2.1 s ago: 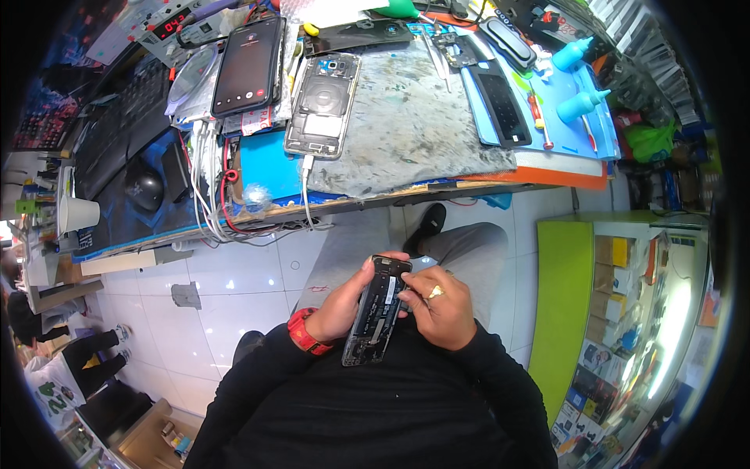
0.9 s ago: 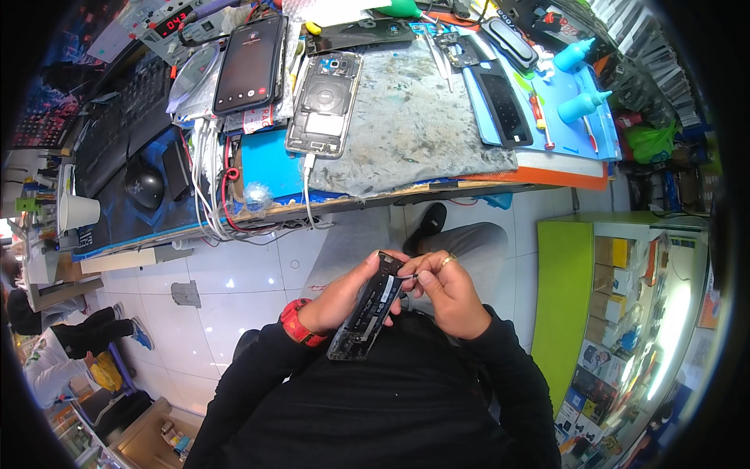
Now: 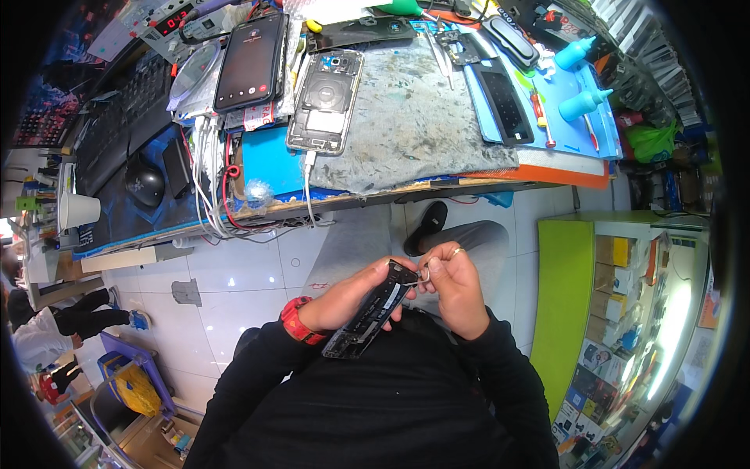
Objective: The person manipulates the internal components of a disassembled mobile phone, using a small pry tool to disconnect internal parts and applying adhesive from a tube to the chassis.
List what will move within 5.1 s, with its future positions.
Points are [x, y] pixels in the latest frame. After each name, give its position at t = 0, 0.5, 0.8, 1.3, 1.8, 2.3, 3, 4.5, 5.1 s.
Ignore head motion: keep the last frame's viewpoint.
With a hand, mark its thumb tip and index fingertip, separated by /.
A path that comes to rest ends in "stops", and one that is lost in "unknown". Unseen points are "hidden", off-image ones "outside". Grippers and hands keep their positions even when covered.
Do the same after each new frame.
opened black phone with exposed battery: [371, 311] [372, 311] [370, 312] [368, 316] [366, 309] [366, 310] [366, 309] [375, 316] [346, 308]
left hand: [383, 259]/[414, 269] [387, 263]/[418, 273] [384, 262]/[413, 272] [391, 264]/[414, 277] [384, 258]/[411, 274] [387, 260]/[410, 273] [385, 256]/[411, 272] [400, 269]/[421, 279] [341, 251]/[382, 263]
right hand: [432, 258]/[427, 262] [436, 257]/[431, 260] [426, 272]/[422, 272] [420, 293]/[405, 296] [419, 286]/[411, 291] [407, 292]/[407, 282] [411, 282]/[408, 283] [432, 282]/[435, 281] [522, 255]/[524, 248]

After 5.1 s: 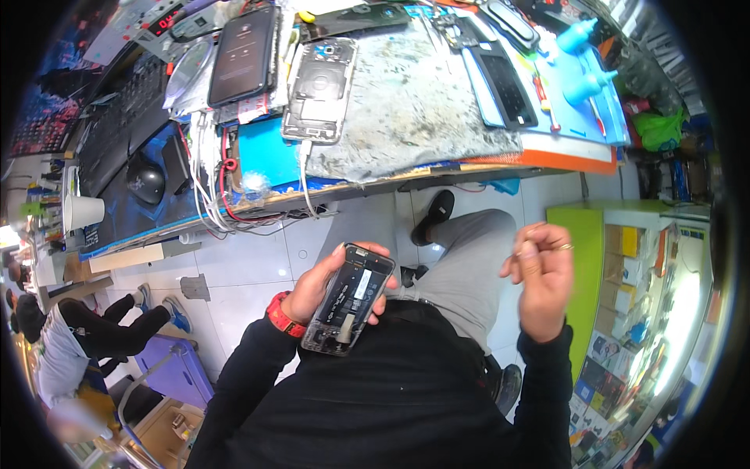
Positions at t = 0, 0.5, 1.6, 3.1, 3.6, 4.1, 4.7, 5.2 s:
opened black phone with exposed battery: [348, 299] [355, 283] [364, 285] [379, 289] stops
light blue squeeze bottle: [586, 87] [586, 87] [586, 87] [584, 90] [458, 247] [447, 257] stops
left hand: [342, 240]/[385, 252] [320, 223]/[377, 218] [326, 237]/[390, 237] [341, 233]/[409, 245] [342, 231]/[413, 242] stops
right hand: [529, 244]/[531, 236] [480, 255]/[475, 247] [531, 244]/[528, 234] [571, 100]/[580, 81] [473, 268]/[467, 233] [467, 272]/[455, 242] [473, 271]/[457, 244] [475, 270]/[459, 243]

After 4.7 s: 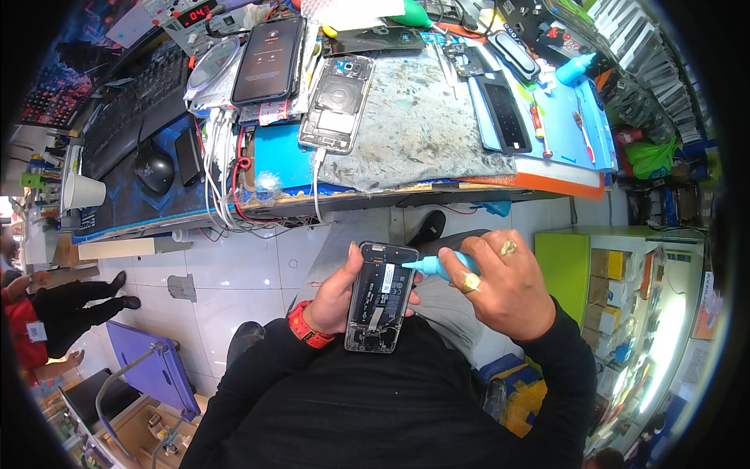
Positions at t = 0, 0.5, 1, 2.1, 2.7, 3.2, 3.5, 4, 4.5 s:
opened black phone with exposed battery: [381, 297] [380, 298] hidden [379, 301] [379, 301] [378, 302] [379, 302] [373, 299] [360, 298]
light blue squeeze bottle: [443, 265] [443, 265] [442, 265] [441, 265] [439, 265] [438, 265] [439, 266] [493, 238] [569, 102]

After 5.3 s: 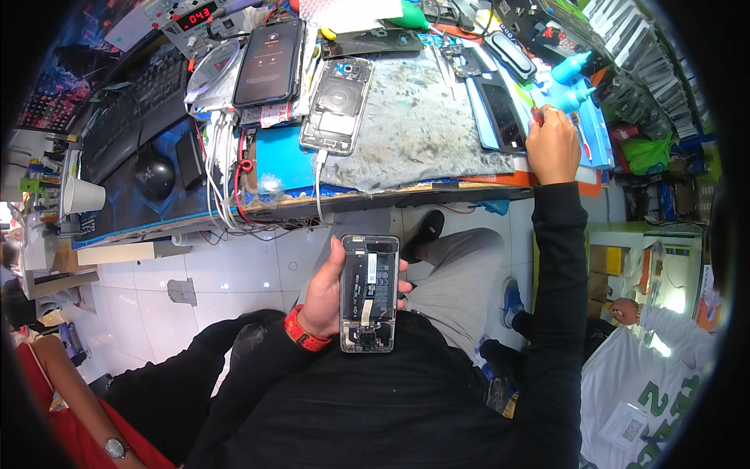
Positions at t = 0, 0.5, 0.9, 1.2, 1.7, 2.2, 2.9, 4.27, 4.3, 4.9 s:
orange screwdriver with yellow cap: [537, 115] [543, 112] [544, 177] [462, 256] [431, 271] [426, 270] [404, 277] [417, 273] [417, 273] [424, 274]
left hand: [330, 237]/[395, 249] [328, 239]/[392, 245] [328, 238]/[389, 241] [335, 241]/[395, 242] [329, 237]/[395, 239] [330, 244]/[393, 240] [333, 241]/[392, 238] [337, 250]/[394, 243] stops
right hand: [537, 121]/[540, 114] [543, 118]/[546, 111] [540, 174]/[539, 165] [469, 255]/[469, 243] [432, 274]/[433, 260] [424, 275]/[426, 259] [403, 287]/[409, 269] [418, 278]/[419, 265] [418, 278]/[419, 266] [432, 275]/[427, 264]

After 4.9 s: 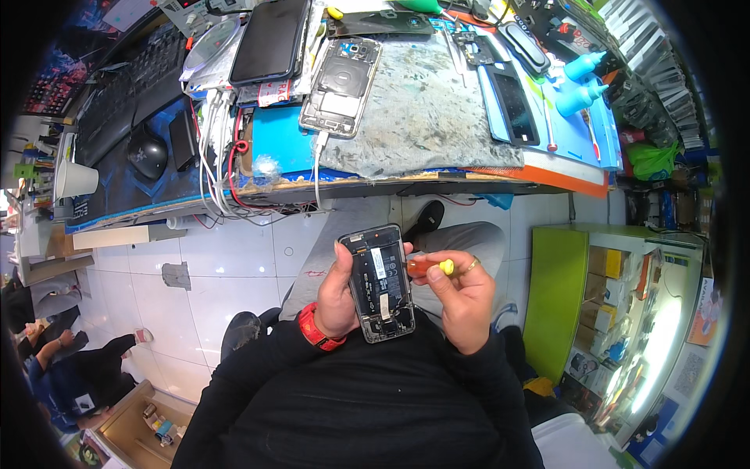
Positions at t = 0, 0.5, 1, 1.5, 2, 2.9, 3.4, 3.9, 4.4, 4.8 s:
opened black phone with exposed battery: [379, 283] [379, 284] [378, 286] [379, 287] [379, 288] [377, 289] [376, 290] [376, 292] [384, 312] [386, 322]
orange screwdriver with yellow cap: [427, 269] [422, 275] [429, 269] [429, 269] [429, 269] [427, 267] [428, 269] [425, 271] [426, 303] [414, 302]
left hand: [335, 241]/[395, 237] [334, 243]/[397, 240] [328, 243]/[397, 244] [329, 243]/[396, 244] [329, 243]/[398, 245] [332, 258]/[396, 248] [333, 259]/[398, 253] [333, 266]/[395, 254] [365, 309]/[364, 261] [375, 311]/[372, 279]
right hand: [433, 269]/[429, 257] [421, 276]/[425, 264] [436, 267]/[431, 258] [442, 263]/[433, 258] [442, 263]/[434, 258] [437, 267]/[433, 257] [441, 265]/[433, 257] [433, 269]/[428, 261] [425, 304]/[425, 294] [416, 305]/[414, 294]

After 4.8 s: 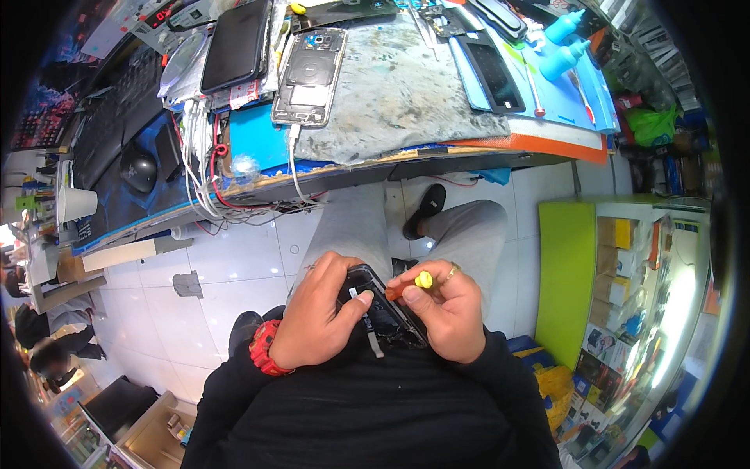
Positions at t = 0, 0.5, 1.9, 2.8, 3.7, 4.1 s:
left hand: [367, 299]/[363, 267] [361, 293]/[353, 277] [360, 284]/[350, 277] [358, 288]/[352, 281] stops
right hand: [408, 290]/[405, 279] [398, 290]/[395, 279] [392, 288]/[392, 284] [394, 285]/[389, 281] [397, 297]/[394, 293] [397, 299]/[394, 293]

